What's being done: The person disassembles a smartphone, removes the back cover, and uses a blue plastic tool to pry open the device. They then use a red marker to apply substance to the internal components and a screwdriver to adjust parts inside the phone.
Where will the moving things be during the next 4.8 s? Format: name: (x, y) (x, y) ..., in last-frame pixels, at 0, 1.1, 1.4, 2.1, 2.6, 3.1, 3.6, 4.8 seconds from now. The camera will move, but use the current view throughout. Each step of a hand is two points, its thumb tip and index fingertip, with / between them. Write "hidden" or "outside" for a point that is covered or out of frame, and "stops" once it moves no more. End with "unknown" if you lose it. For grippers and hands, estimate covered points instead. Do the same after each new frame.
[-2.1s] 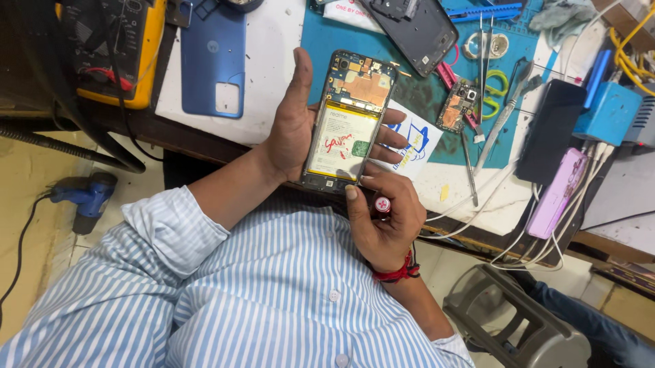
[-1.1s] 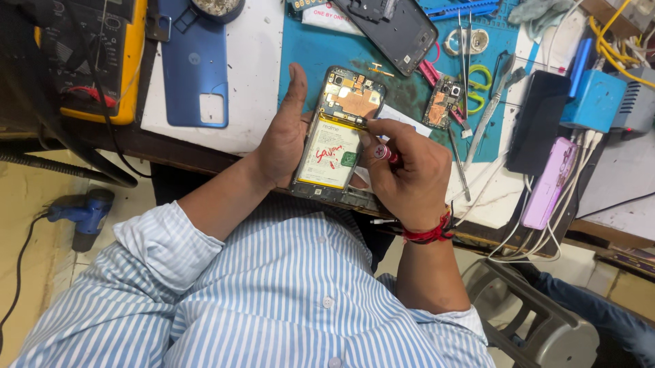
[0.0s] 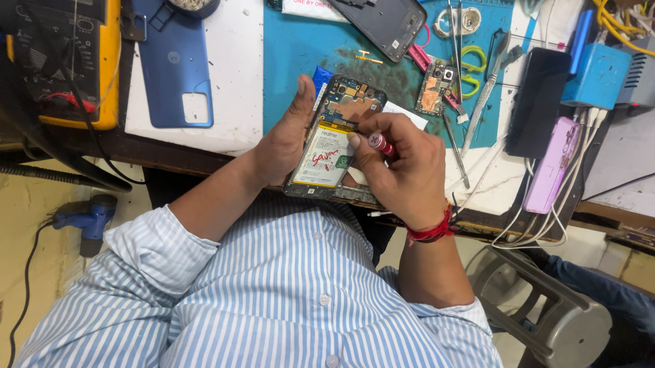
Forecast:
red precision screwdriver: (382, 144) (374, 147) (378, 141) (381, 155) (374, 155) (376, 140) (368, 160) (370, 175)
left hand: (297, 78)/(379, 107) (306, 85)/(376, 114) (309, 88)/(376, 118) (310, 86)/(382, 115) (310, 85)/(380, 115) (313, 88)/(377, 125) (295, 84)/(369, 102) (281, 87)/(360, 111)
right hand: (357, 137)/(367, 131) (350, 139)/(361, 133) (353, 138)/(362, 135) (353, 143)/(362, 134) (346, 141)/(355, 130) (346, 138)/(355, 131) (345, 156)/(366, 141) (347, 156)/(365, 141)

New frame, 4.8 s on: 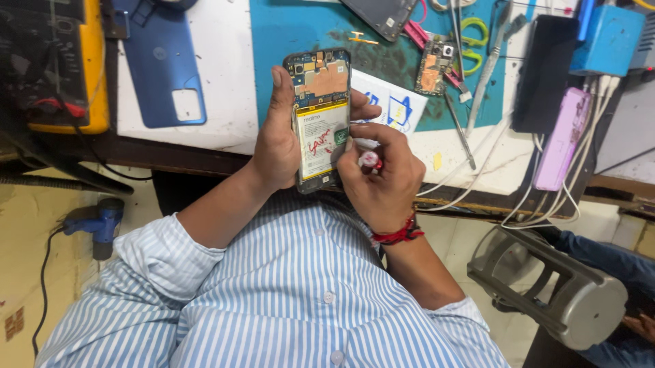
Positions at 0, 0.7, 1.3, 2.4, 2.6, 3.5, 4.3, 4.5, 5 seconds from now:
opened black smartphone: (321, 121) (321, 118) (317, 115) (307, 131) (319, 146) (319, 196) (317, 209) stops
white phone battery with yellow edges: (323, 140) (326, 136) (324, 134) (315, 161) (345, 181) (342, 191) (333, 205) (335, 207) (330, 203)
red precision screwdriver: (372, 162) (346, 165) (334, 170) (433, 170) (365, 201) (350, 228) (358, 239) (362, 242) (346, 248)
left hand: (272, 75)/(357, 96) (273, 83)/(355, 90) (266, 82)/(350, 87) (245, 100)/(351, 110) (266, 182)/(366, 122) (332, 194)/(364, 158) (324, 199)/(363, 170) (328, 201)/(367, 175) (323, 193)/(362, 174)
right hand: (347, 143)/(364, 127) (341, 149)/(354, 133) (338, 154)/(345, 133) (396, 154)/(384, 156) (383, 150)/(331, 180) (307, 224)/(317, 225) (312, 229)/(330, 239) (314, 229)/(335, 242) (304, 232)/(327, 240)

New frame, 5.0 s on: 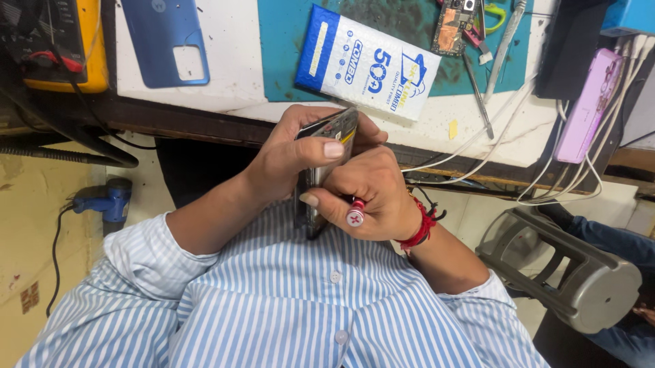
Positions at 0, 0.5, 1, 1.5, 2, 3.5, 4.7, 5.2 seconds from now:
opened black smartphone: (323, 172) (324, 174) (313, 134) (285, 99) (359, 146) (301, 65) (336, 64) (336, 66)
white phone battery with yellow edges: (342, 148) (341, 158) (472, 117) (486, 90) stops
red precision screwdriver: (356, 214) (373, 217) (540, 153) (472, 131) (466, 85) (340, 158) (451, 48) (447, 47)
left hand: (333, 151)/(374, 136) (330, 153)/(372, 145) (292, 98)/(365, 98) (185, 56)/(318, 53) (252, 62)/(381, 118) (247, 55)/(321, 28) (343, 113)/(340, 5) (345, 113)/(342, 9)
right hand: (313, 196)/(337, 205) (332, 206)/(359, 217) (494, 122)/(499, 142) (436, 124)/(439, 112) (403, 100)/(414, 69) (335, 157)/(339, 121) (440, 53)/(501, 33) (431, 48)/(477, 25)

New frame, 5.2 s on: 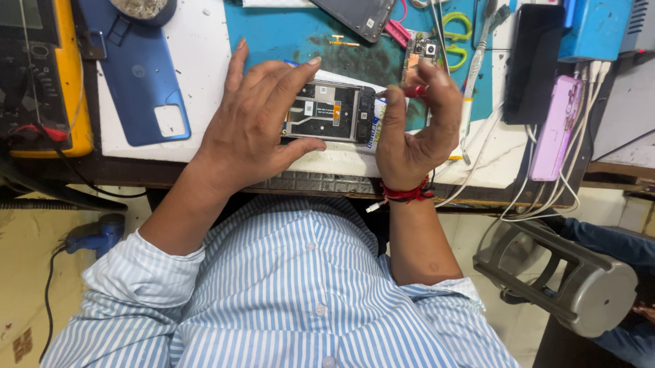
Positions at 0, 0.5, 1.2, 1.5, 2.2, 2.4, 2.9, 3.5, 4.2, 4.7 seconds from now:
red precision screwdriver: (411, 92) (399, 74) (396, 77) (409, 70) (412, 71) (400, 75) (386, 69) (382, 71) (392, 61) (421, 93)
left hand: (324, 152)/(312, 61) (322, 149)/(312, 62) (357, 145)/(349, 102) (357, 143)/(350, 100) (349, 128)/(335, 122) (347, 126)/(336, 122) (340, 121)/(332, 116) (343, 121)/(336, 113) (343, 124)/(342, 111) (345, 125)/(339, 118)
right hand: (398, 91)/(435, 73) (410, 72)/(420, 43) (412, 73)/(422, 46) (427, 73)/(450, 44) (428, 74)/(457, 46) (410, 75)/(438, 49) (391, 65)/(400, 35) (397, 72)/(404, 40) (399, 67)/(420, 34) (420, 101)/(460, 76)

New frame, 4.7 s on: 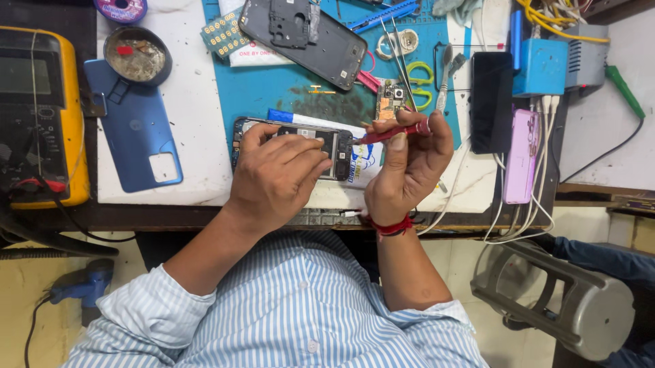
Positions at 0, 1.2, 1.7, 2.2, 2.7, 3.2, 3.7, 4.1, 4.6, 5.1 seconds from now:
red precision screwdriver: (393, 133) (362, 147) (360, 149) (359, 134) (359, 138) (366, 133) (389, 148) (390, 154) (385, 165) (373, 162)
right hand: (394, 139)/(425, 117) (368, 151)/(371, 139) (360, 152)/(374, 143) (365, 142)/(372, 124) (375, 136)/(375, 118) (376, 140)/(392, 113) (400, 154)/(433, 135) (397, 160)/(423, 147) (387, 169)/(412, 166) (373, 169)/(384, 161)

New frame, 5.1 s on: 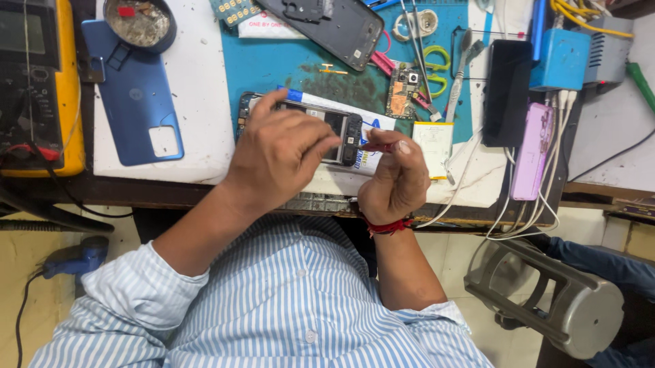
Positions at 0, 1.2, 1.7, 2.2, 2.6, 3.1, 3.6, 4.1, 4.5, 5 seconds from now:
red precision screwdriver: (383, 147) (384, 140) (386, 139) (408, 143) (373, 149) (365, 134) (371, 125) (372, 128) (382, 129) (402, 156)
left hand: (337, 139)/(328, 136) (346, 174)/(344, 135) (347, 172)/(343, 135) (341, 157)/(340, 145) (338, 155)/(338, 144) (333, 169)/(336, 161) (332, 153)/(335, 139) (335, 154)/(336, 137) (338, 155)/(341, 134) (336, 151)/(331, 142)
right hand: (383, 155)/(395, 147) (395, 146)/(400, 132) (390, 148)/(406, 133) (414, 149)/(445, 133) (375, 154)/(396, 147) (369, 143)/(376, 129) (372, 137)/(379, 120) (373, 133)/(383, 114) (391, 134)/(420, 111) (407, 163)/(441, 150)

